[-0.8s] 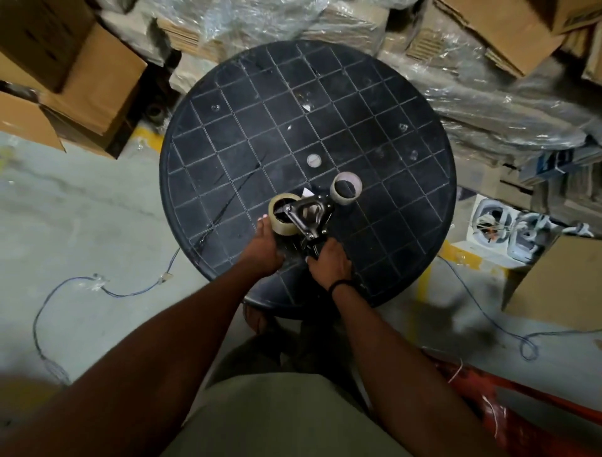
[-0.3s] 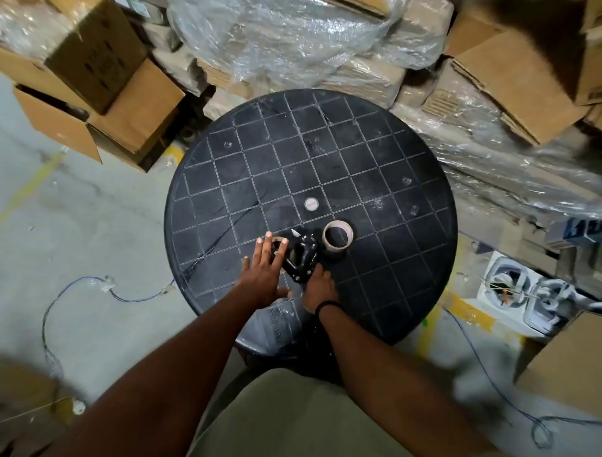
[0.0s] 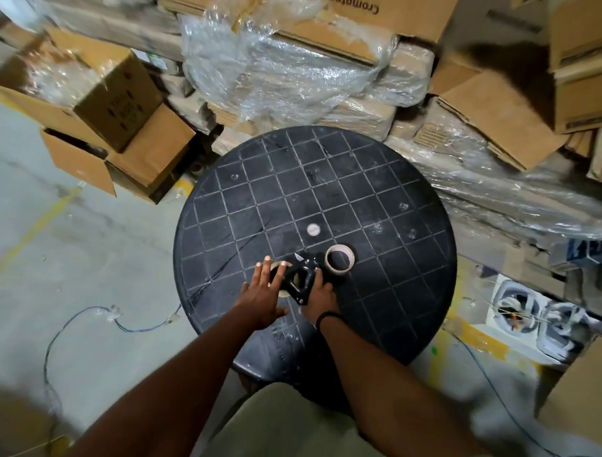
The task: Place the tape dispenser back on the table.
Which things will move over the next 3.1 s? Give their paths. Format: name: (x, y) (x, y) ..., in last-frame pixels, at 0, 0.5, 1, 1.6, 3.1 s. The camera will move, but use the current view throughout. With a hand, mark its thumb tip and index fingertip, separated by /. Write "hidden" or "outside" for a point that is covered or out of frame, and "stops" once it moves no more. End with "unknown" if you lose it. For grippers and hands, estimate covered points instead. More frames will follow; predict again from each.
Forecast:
black tape dispenser with tape roll: (297, 279) (281, 255) (310, 196) (324, 209) (276, 281)
left hand: (289, 310)/(281, 260) (267, 248)/(254, 216) (268, 119)/(291, 152) (291, 85)/(310, 145) (274, 299)/(274, 298)
right hand: (298, 308)/(320, 269) (278, 285)/(299, 253) (304, 240)/(273, 250) (306, 241)/(321, 219) (284, 323)/(294, 308)

